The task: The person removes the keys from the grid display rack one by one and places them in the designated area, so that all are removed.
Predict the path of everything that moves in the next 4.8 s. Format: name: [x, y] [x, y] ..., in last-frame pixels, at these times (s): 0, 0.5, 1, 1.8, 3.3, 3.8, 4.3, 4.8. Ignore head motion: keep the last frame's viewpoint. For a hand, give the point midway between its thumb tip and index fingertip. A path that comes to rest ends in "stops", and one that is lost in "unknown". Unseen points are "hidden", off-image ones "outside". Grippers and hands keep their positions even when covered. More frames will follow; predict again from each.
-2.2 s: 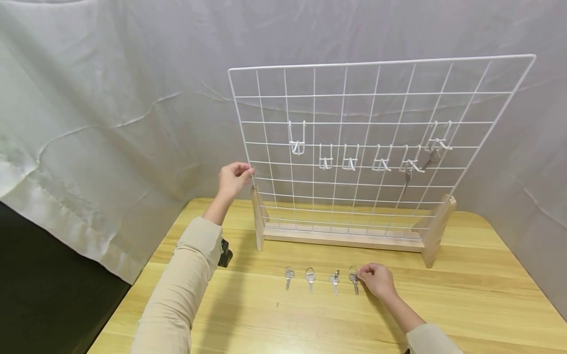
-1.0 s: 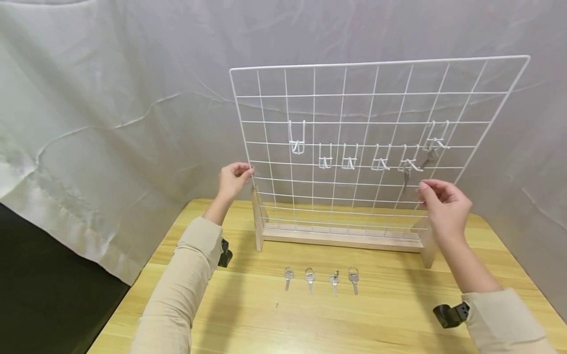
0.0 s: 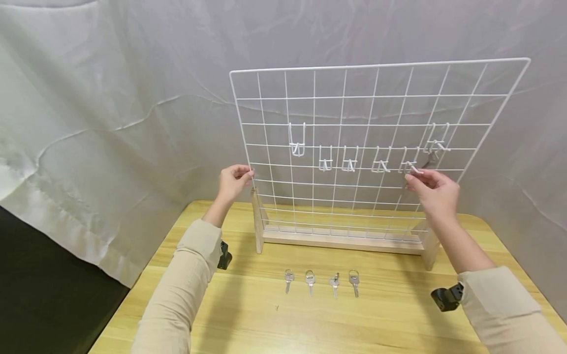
silver key on a ring: [407, 182] [407, 184] [411, 185] [416, 199] [379, 276] [377, 284] stops
right hand: [409, 175] [411, 175] [418, 176] [423, 188] [383, 268] [382, 276] [384, 281] [387, 279]

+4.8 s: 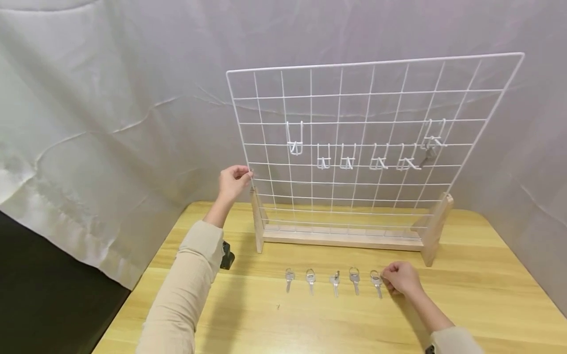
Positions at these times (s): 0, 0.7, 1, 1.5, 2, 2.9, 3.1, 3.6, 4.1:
darker silver key on a ring: [429, 155] [429, 155] [429, 155] [429, 155] [427, 158] [437, 163] [436, 164] [437, 164] [444, 165]
right hand: [387, 275] [414, 201] [428, 181] [434, 152] [433, 150] [441, 151] [443, 153] [446, 150] [456, 151]

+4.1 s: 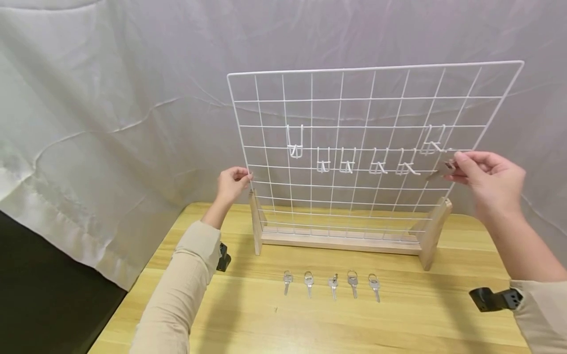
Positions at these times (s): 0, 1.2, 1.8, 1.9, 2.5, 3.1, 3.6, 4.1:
darker silver key on a ring: [443, 170] [420, 228] [408, 268] [407, 272] [398, 293] stops
right hand: [455, 156] [430, 221] [415, 256] [412, 260] [403, 282] [397, 278] stops

